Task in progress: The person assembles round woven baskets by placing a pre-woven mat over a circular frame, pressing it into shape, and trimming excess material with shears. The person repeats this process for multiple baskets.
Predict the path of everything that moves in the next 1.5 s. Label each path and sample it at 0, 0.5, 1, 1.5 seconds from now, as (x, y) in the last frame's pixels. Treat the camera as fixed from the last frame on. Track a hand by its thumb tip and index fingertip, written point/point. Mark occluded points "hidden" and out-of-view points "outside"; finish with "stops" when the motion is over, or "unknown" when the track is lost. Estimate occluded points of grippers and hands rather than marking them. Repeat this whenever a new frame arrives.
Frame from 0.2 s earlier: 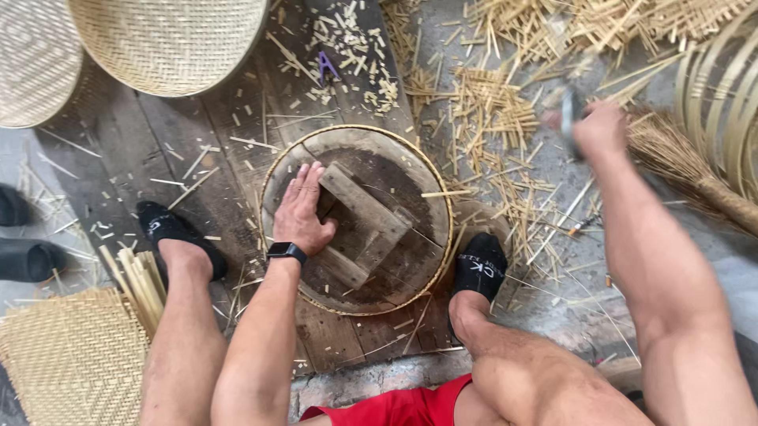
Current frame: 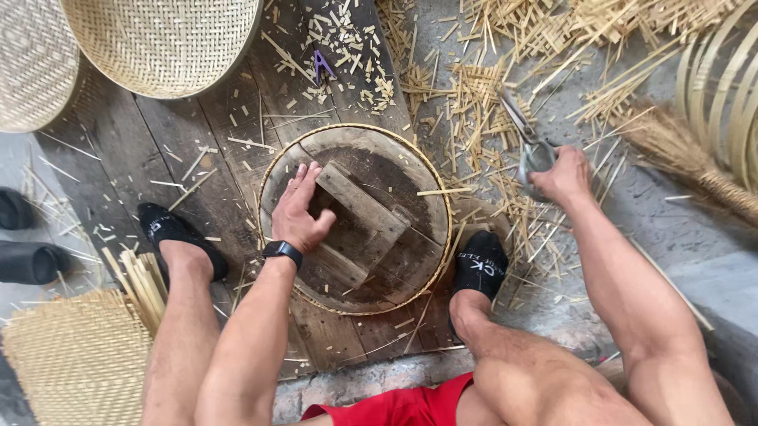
left hand: (324, 207)/(314, 164) (398, 133)/(387, 131) (395, 129)/(382, 125) (284, 153)/(280, 155)
right hand: (521, 172)/(550, 155) (444, 216)/(448, 213) (446, 214)/(454, 210) (474, 167)/(477, 168)

